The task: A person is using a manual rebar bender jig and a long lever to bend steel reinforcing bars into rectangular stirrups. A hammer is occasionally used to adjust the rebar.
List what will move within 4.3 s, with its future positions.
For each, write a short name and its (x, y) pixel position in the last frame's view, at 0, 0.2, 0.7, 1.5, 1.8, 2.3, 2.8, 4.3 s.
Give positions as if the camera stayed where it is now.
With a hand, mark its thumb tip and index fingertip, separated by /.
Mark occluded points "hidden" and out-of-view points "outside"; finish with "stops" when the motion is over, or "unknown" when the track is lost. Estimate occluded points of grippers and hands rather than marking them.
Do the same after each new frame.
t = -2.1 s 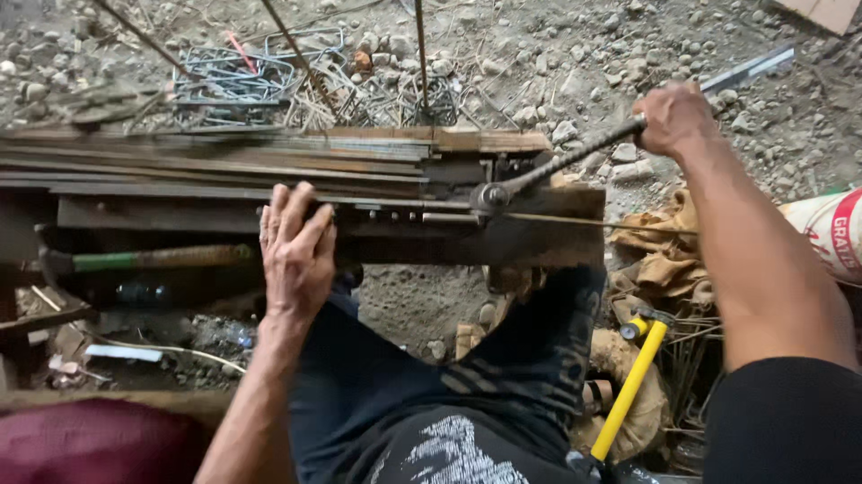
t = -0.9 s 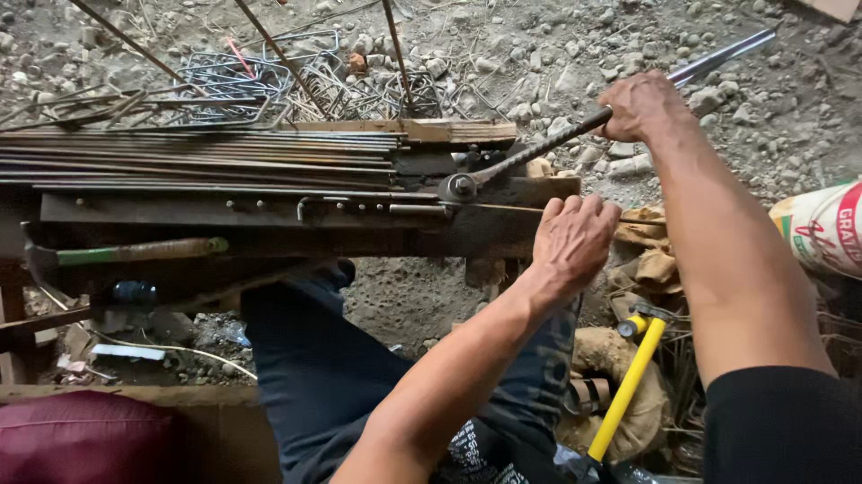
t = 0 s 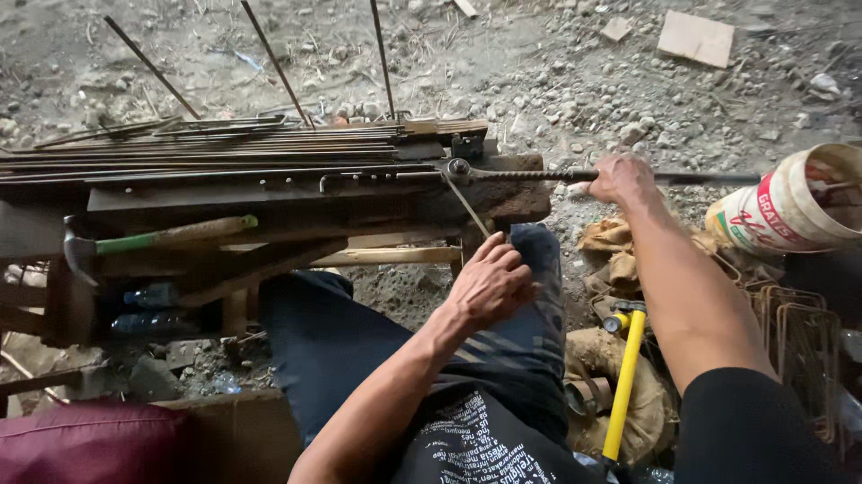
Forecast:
long steel bending lever: (593, 175) (599, 189) (601, 199) (601, 220) (600, 214) (598, 238) (598, 220) (606, 180)
thin steel rebar stirrup piece: (474, 219) (476, 240) (462, 266) (452, 287) (453, 279) (440, 271) (454, 276) (423, 110)
left hand: (540, 287)/(523, 280) (520, 303)/(503, 287) (502, 383)/(502, 386) (465, 411)/(466, 408) (469, 407)/(472, 402) (428, 394)/(435, 391) (480, 403)/(481, 399) (521, 300)/(505, 298)
right hand: (592, 183)/(603, 183) (596, 195)/(605, 195) (596, 214)/(615, 210) (579, 234)/(615, 228) (592, 238)/(609, 233) (587, 262)/(599, 265) (596, 243)/(604, 241) (538, 181)/(532, 158)

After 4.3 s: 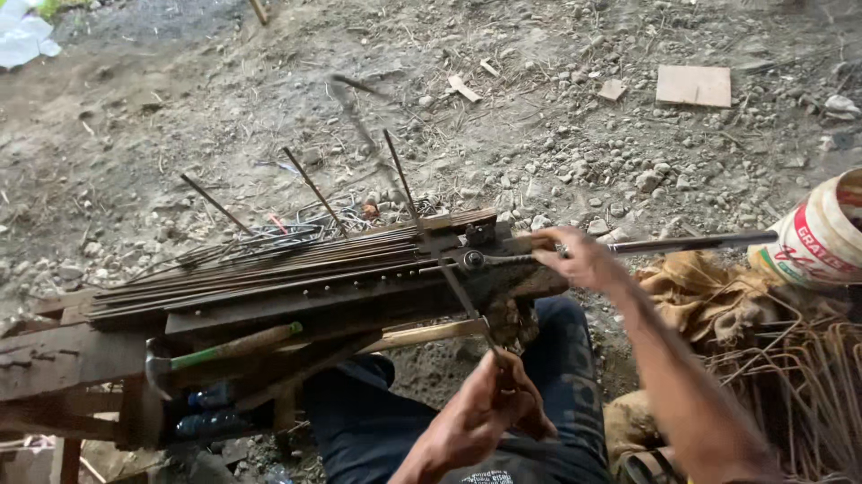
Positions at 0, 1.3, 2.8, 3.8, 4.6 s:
long steel bending lever: (613, 249) (438, 166) stops
thin steel rebar stirrup piece: (424, 235) (442, 224) (471, 186) (478, 238) (478, 269)
left hand: (531, 393)/(516, 393) (437, 335)/(443, 334) (400, 216)/(406, 242) (404, 315)/(419, 307) (431, 353)/(425, 317)
right hand: (543, 263)/(535, 241) (477, 317)/(460, 323) (533, 158)/(570, 151) (562, 249)/(598, 265) (551, 265)/(584, 282)

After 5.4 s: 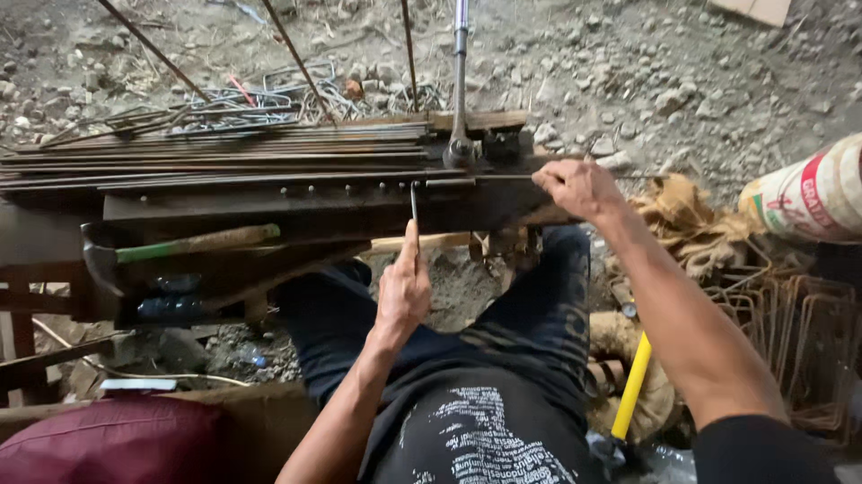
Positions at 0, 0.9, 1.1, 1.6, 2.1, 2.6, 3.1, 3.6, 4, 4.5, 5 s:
thin steel rebar stirrup piece: (478, 177) (449, 210) (468, 234) (445, 247) (513, 212) (499, 192) (515, 180) (509, 182) (514, 182) (496, 196) (483, 167)
green-handled claw hammer: (175, 247) (175, 247) (175, 247) (157, 274) (629, 221) (547, 239) (594, 249) (551, 228) (577, 228) (623, 206) (625, 226)
left hand: (422, 261)/(415, 226) (387, 297)/(390, 266) (383, 323)/(385, 297) (399, 335)/(383, 349) (481, 265)/(487, 265) (457, 243)/(466, 253) (464, 252)/(477, 236) (470, 234)/(480, 240) (475, 238)/(470, 261) (498, 263)/(499, 269) (474, 234)/(480, 239)
right hand: (535, 187)/(541, 193) (520, 213)/(517, 215) (365, 252)/(353, 229) (213, 286)/(208, 267) (594, 296)/(587, 301) (555, 276)/(556, 291) (586, 279)/(571, 297) (586, 250)/(570, 274) (576, 250)/(566, 270) (615, 247)/(599, 280) (616, 268)/(602, 290)

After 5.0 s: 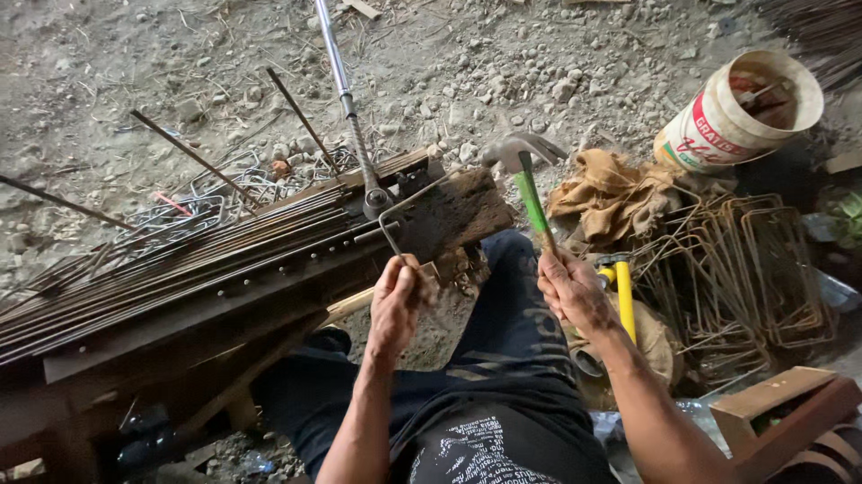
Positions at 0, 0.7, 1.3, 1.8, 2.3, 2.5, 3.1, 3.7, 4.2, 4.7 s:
thin steel rebar stirrup piece: (397, 207) (424, 319) (404, 274) (366, 304) (383, 226) (408, 234) (388, 220) stops
green-handled claw hammer: (536, 215) (269, 283) (85, 390) (97, 388) stops
left hand: (411, 269)/(419, 271) (429, 343)/(436, 332) (398, 388)/(403, 401) (341, 390)/(360, 385) (334, 340)/(352, 349) (351, 351)/(370, 367) (363, 320)/(348, 288) (363, 310)/(349, 276) (358, 315)/(348, 278) (367, 315)/(348, 281)
right hand: (544, 254)/(542, 277) (339, 285)/(320, 261) (127, 378)/(89, 385) (258, 321)/(273, 313) (484, 226)/(502, 235) (497, 230)/(514, 232) (439, 206)/(452, 208) (429, 203)/(439, 209) (426, 198)/(443, 203) (432, 209)/(436, 209)

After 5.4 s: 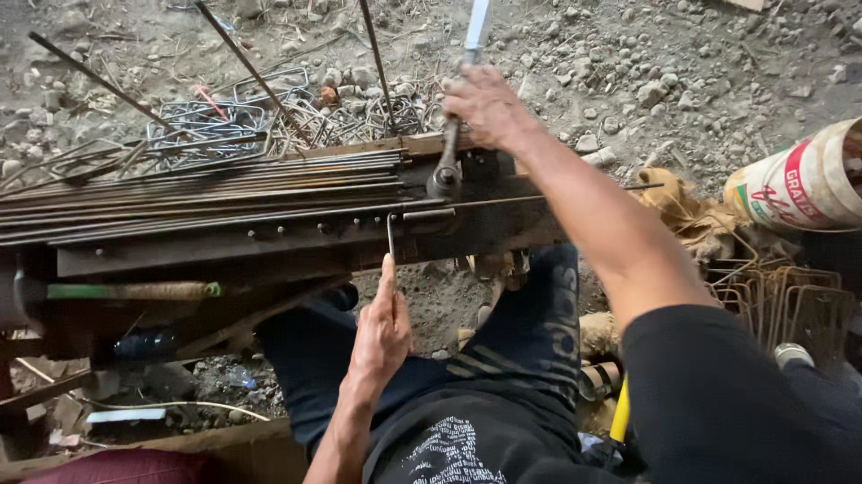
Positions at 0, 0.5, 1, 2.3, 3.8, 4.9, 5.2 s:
long steel bending lever: (469, 70) (579, 105) (608, 174) (625, 272) (632, 252) (427, 59) (427, 59)
thin steel rebar stirrup piece: (458, 204) (451, 201) (449, 209) (449, 216) (458, 254) (424, 225) (386, 246)
left hand: (400, 296)/(387, 252) (398, 300)/(385, 252) (395, 298)/(391, 256) (400, 325)/(409, 299) (500, 401)/(517, 359) (334, 238)/(327, 204) (304, 299)/(338, 287)
right hand: (465, 120)/(452, 117) (579, 107)/(592, 116) (614, 188)/(615, 192) (602, 286)/(617, 290) (583, 283)/(592, 242) (640, 255)/(609, 240) (680, 226)/(632, 229)

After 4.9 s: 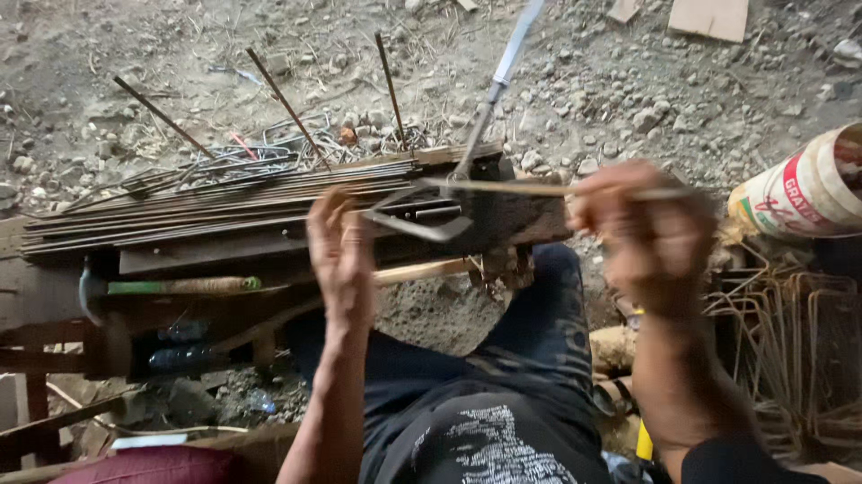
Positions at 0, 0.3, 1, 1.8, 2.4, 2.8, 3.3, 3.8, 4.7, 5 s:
long steel bending lever: (496, 91) (496, 91) (496, 91) (496, 91) (496, 91) (476, 64) (573, 112) (581, 113) (637, 249) (638, 278)
thin steel rebar stirrup piece: (431, 186) (403, 226) (388, 255) (389, 216) (393, 218) (390, 222) (388, 230) (388, 213) stops
left hand: (361, 217)/(354, 193) (335, 277)/(363, 266) (350, 296)/(346, 274) (357, 263)/(345, 231) (352, 267)/(339, 235) (353, 270)/(339, 238) (350, 269)/(335, 238) (471, 268)/(466, 272) (467, 269)/(465, 269) (467, 266)/(466, 265)
right hand: (596, 190)/(575, 188) (646, 193)/(609, 201) (557, 217)/(534, 224) (532, 185)/(522, 212) (475, 133)/(426, 121) (474, 129)/(469, 133) (590, 124)/(597, 127) (588, 129)/(591, 132) (621, 257)/(636, 258) (618, 276)/(636, 279)

